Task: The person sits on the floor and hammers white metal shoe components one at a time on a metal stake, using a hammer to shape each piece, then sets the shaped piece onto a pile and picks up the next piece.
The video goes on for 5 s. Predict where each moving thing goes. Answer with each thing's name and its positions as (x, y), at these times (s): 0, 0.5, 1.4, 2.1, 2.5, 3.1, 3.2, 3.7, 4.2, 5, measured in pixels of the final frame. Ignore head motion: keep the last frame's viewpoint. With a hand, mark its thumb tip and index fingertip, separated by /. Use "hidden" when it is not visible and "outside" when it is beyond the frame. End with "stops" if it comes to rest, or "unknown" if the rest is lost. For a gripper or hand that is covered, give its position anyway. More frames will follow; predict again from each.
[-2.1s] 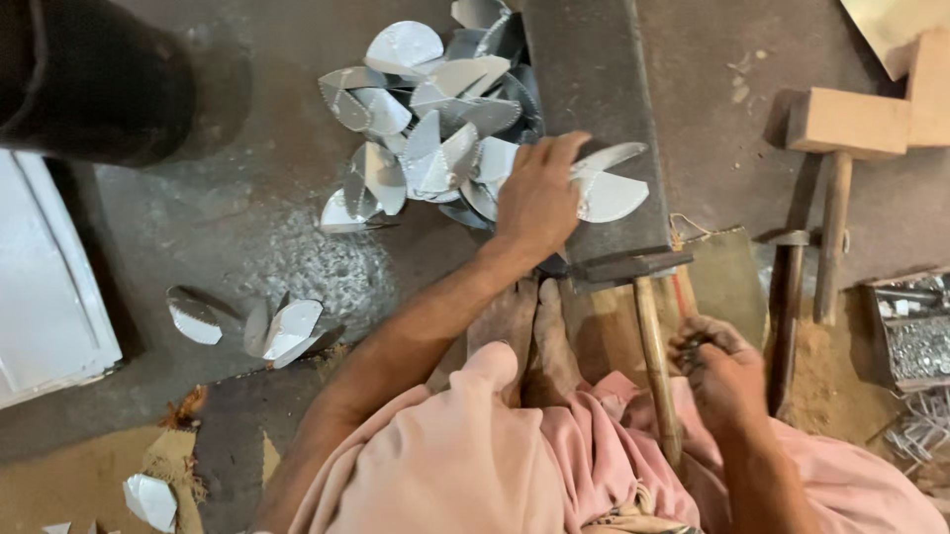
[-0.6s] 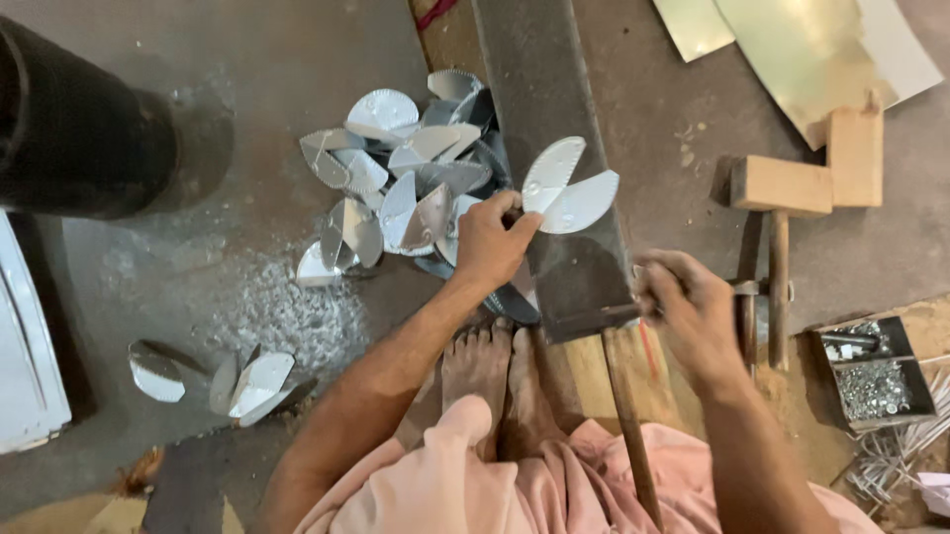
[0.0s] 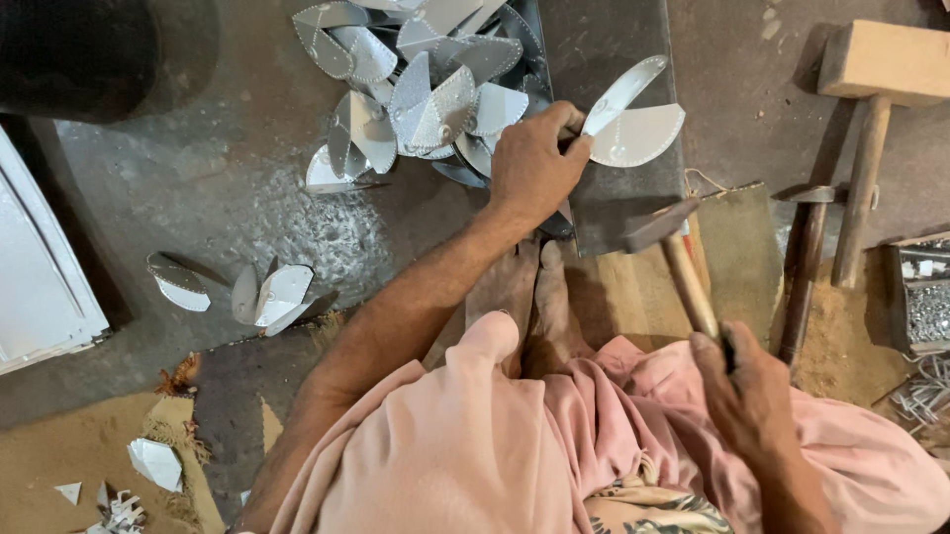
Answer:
steel hammer with light wooden handle: (686, 282) (721, 237) (831, 228) (658, 290) (658, 290) (658, 290) (658, 290) (658, 290) (658, 290) (682, 216)
folded white metal piece: (631, 122) (644, 136) (641, 136) (612, 141) (596, 144) (571, 104) (566, 102) (562, 97) (576, 105) (603, 137)
bunch of small metal rivets: hidden hidden hidden (708, 317) (731, 269) (673, 183) (664, 175) (649, 146) hidden hidden
left hand: (590, 142)/(582, 129) (600, 154)/(591, 145) (590, 148)/(586, 142) (646, 102)/(675, 79) (584, 132)/(576, 112) (556, 97)/(546, 74) (552, 96)/(539, 75) (554, 91)/(537, 64) (566, 99)/(551, 78) (585, 127)/(587, 112)
right hand: (700, 340)/(710, 352) (715, 293)/(732, 286) (761, 279)/(775, 284) (718, 301)/(720, 282) (748, 233)/(739, 224) (668, 139)/(665, 146) (655, 135)/(655, 141) (621, 144)/(621, 133) (692, 149)/(685, 139) (692, 266)/(701, 269)

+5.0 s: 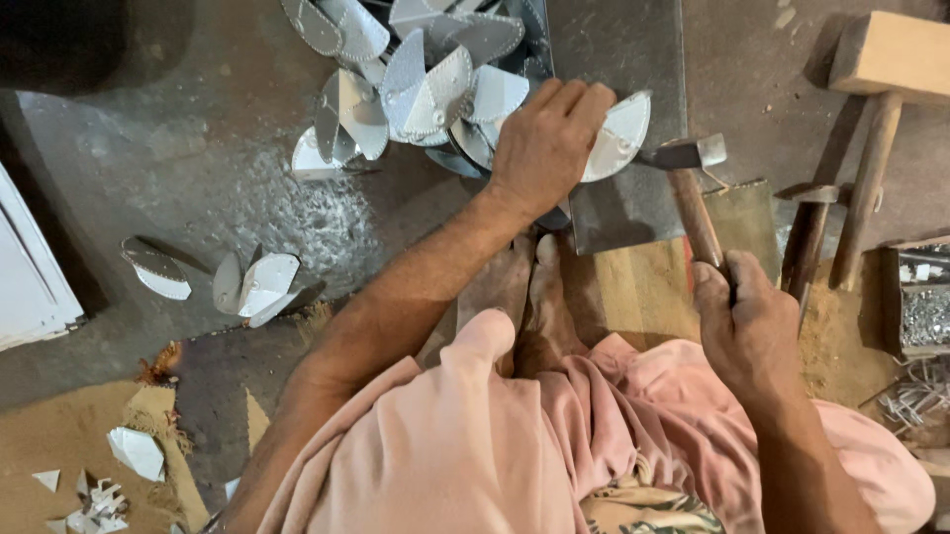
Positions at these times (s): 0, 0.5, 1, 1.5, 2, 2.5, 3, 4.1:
steel hammer with light wooden handle: (698, 220) (711, 209) (810, 226) (682, 278) (671, 294) (671, 294) (671, 294) (702, 272)
folded white metal piece: (617, 133) (620, 135) (620, 138) (389, 281) (320, 268) stops
folded white metal piece: (312, 157) (312, 157) (312, 157) (312, 157) (329, 166) (357, 154) (570, 181) (581, 174)
bunch of small metal rivets: hidden hidden hidden hidden (731, 298) (737, 263) hidden hidden
left hand: (597, 121)/(601, 105) (595, 118)/(608, 104) (599, 128)/(611, 104) (392, 270)/(396, 237) (338, 165)/(310, 132) (314, 174)/(308, 157) (547, 165)/(557, 165) (579, 155)/(561, 152)
right hand: (705, 272)/(713, 275) (711, 244)/(724, 235) (760, 269)/(779, 267) (693, 315)/(685, 335) (735, 271)/(734, 258) (758, 245)/(760, 247) (617, 178)/(624, 155) (699, 308)/(694, 315)

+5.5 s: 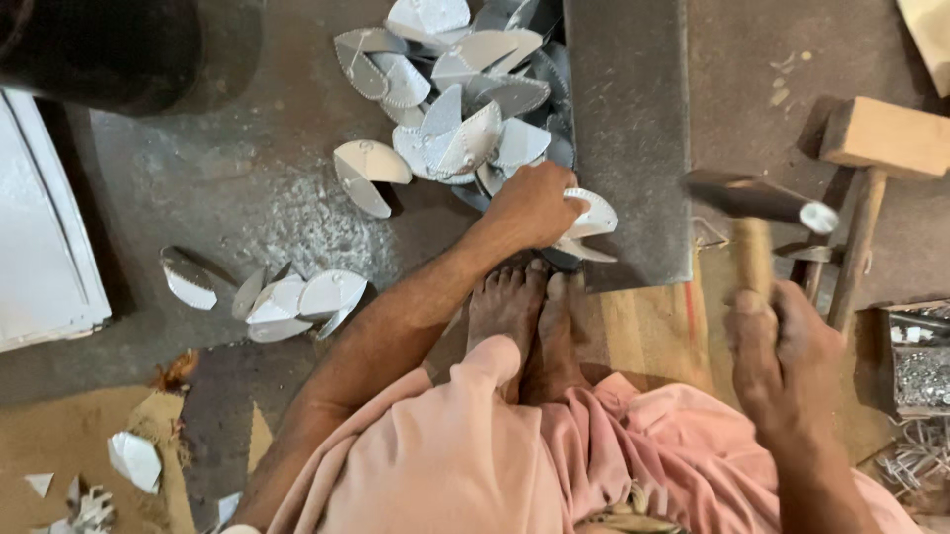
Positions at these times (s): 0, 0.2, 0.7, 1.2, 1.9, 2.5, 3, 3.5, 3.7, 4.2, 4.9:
steel hammer with light wooden handle: (754, 255) (811, 390) (660, 337) (660, 337) (660, 337) (709, 307) (693, 262) (765, 311) (680, 317) (665, 336) (665, 336)
folded white metal piece: (588, 223) (588, 224) (654, 176) (647, 165) (646, 167) (653, 184) (651, 183) (653, 184) (605, 188) (618, 193) (602, 161)
bunch of small metal rivets: hidden hidden (722, 362) (733, 338) (753, 298) hidden hidden hidden hidden (740, 349) (673, 207)
left hand: (584, 206)/(568, 201) (585, 206)/(567, 202) (626, 175)/(628, 146) (603, 168)/(595, 163) (607, 178)/(599, 169) (610, 186)/(600, 179) (602, 192)/(603, 187) (602, 192)/(599, 189) (583, 158)/(594, 151) (626, 180)/(640, 125) (594, 151)/(581, 129)
right hand: (754, 309)/(746, 322) (686, 331)/(682, 327) (728, 326)/(702, 342) (735, 318)/(730, 309) (708, 284)/(723, 288) (706, 363)/(697, 376) (695, 325)/(710, 345) (680, 307)/(701, 320) (674, 349)/(668, 375) (762, 325)/(761, 320) (639, 196)/(645, 188)

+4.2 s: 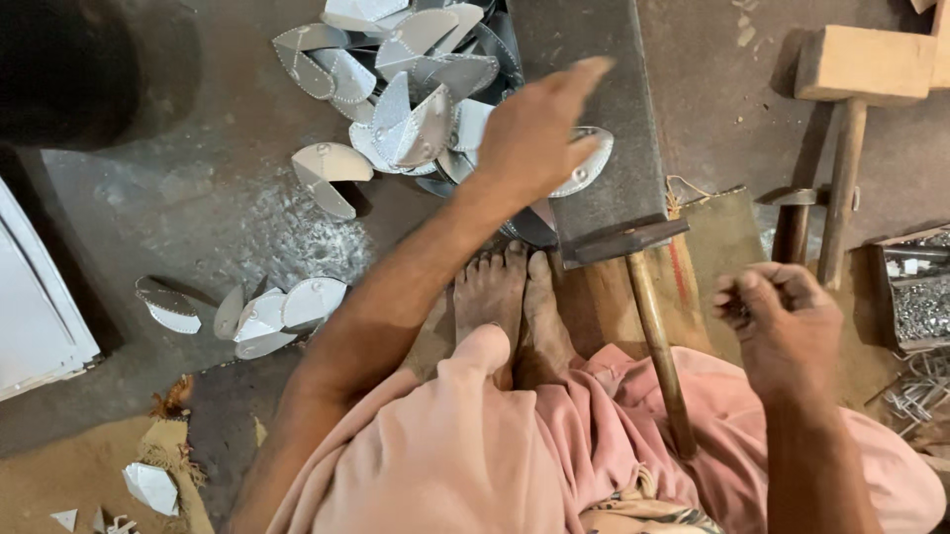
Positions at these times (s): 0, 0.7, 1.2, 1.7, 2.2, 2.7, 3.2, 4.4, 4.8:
steel hammer with light wooden handle: (647, 304) (647, 304) (652, 298) (699, 225) (659, 218) (657, 211) (797, 321) (650, 293) (650, 293)
folded white metal piece: (582, 160) (562, 129) (580, 156) (589, 164) (586, 163) (585, 162) (584, 163) (298, 272) (298, 272)
folded white metal piece: (328, 174) (328, 174) (328, 174) (328, 174) (328, 174) (328, 174) (328, 174) (289, 126) (559, 121)
bunch of small metal rivets: (732, 306) (645, 167) hidden hidden hidden hidden hidden (708, 264) (640, 161)
left hand: (591, 146)/(597, 85) (552, 120)/(536, 98) (572, 142)/(561, 126) (569, 151)/(578, 133) (568, 149)/(578, 131) (563, 147)/(575, 124) (569, 156)/(582, 131) (278, 139)/(281, 126) (535, 112)/(522, 88)
right hand: (751, 278)/(751, 273) (607, 161)/(613, 151) (642, 349)/(674, 345) (700, 277)/(715, 276) (681, 264)/(702, 256) (676, 263)/(694, 253) (701, 278)/(701, 268) (720, 231)/(717, 234) (599, 163)/(617, 151)

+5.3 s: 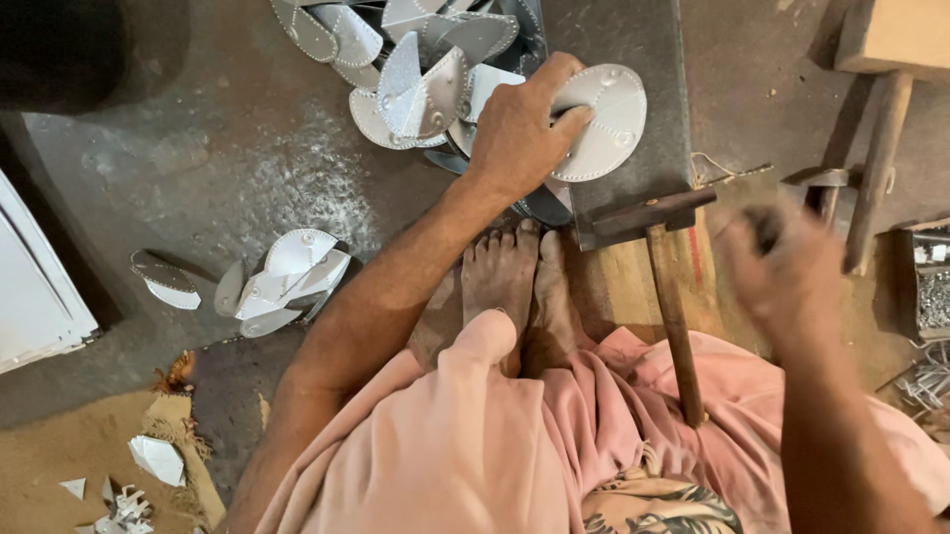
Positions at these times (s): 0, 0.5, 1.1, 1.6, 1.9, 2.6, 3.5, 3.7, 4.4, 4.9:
steel hammer with light wooden handle: (667, 282) (694, 256) (702, 202) (685, 204) (667, 270) (668, 284) (668, 284) (666, 277) (687, 188) (887, 327)
folded white metal piece: (601, 122) (614, 132) (617, 137) (618, 131) (596, 118) (617, 72) (644, 83) (643, 84) (648, 96) (644, 96)
left hand: (590, 111)/(579, 76) (593, 121)/(592, 95) (596, 121)/(606, 99) (595, 118)/(605, 98) (589, 77)/(638, 43) (574, 91)/(562, 83) (602, 103)/(588, 97) (600, 104)/(587, 95) stops
right hand: (721, 222)/(731, 225) (707, 305)/(698, 311) (719, 270)/(710, 280) (696, 253)/(710, 267) (695, 307)/(676, 331) (722, 181)/(720, 178) (750, 217)/(751, 229) (667, 330)/(692, 318) (712, 259)/(735, 273) (856, 286)/(827, 267)

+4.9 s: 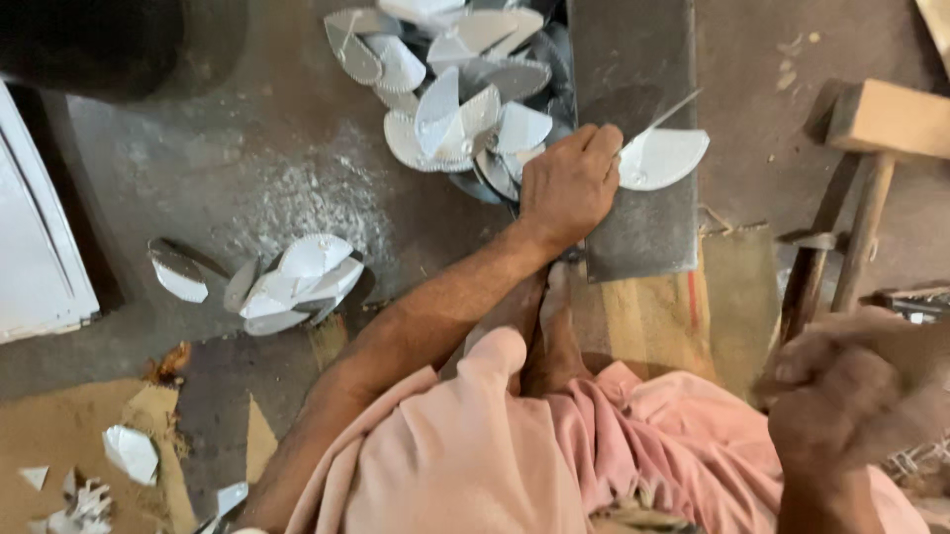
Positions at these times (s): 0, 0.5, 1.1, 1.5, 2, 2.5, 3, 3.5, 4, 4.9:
steel hammer with light wooden handle: (868, 378) (662, 325) (663, 331) (663, 331) (663, 331) (707, 266) (706, 283) (708, 247) (686, 272) (653, 308)
folded white metal piece: (661, 153) (647, 153) (571, 186) (574, 188) (585, 209) (586, 208) (590, 207) (553, 228) (263, 220) (263, 220)
folded white metal piece: (355, 44) (355, 44) (355, 44) (355, 44) (355, 44) (355, 44) (355, 44) (355, 44) (355, 44) (502, 87)
bunch of small metal rivets: hidden hidden hidden (643, 212) hidden hidden hidden hidden hidden (721, 351)
left hand: (615, 161)/(609, 150) (636, 140)/(630, 91) (589, 156)/(564, 149) (584, 160)/(562, 155) (597, 187)/(571, 178) (599, 184)/(570, 171) (598, 182)/(572, 178) (551, 202)/(534, 192) (348, 123)/(324, 77) (484, 103)/(472, 74)
right hand: (842, 340)/(816, 321) (694, 351)/(674, 371) (714, 241)/(710, 240) (612, 209)/(612, 194) (663, 347)/(688, 335) (713, 326)/(723, 326) (710, 303)/(716, 321) (702, 279)/(717, 283) (720, 221)/(713, 239) (740, 331)/(733, 319)

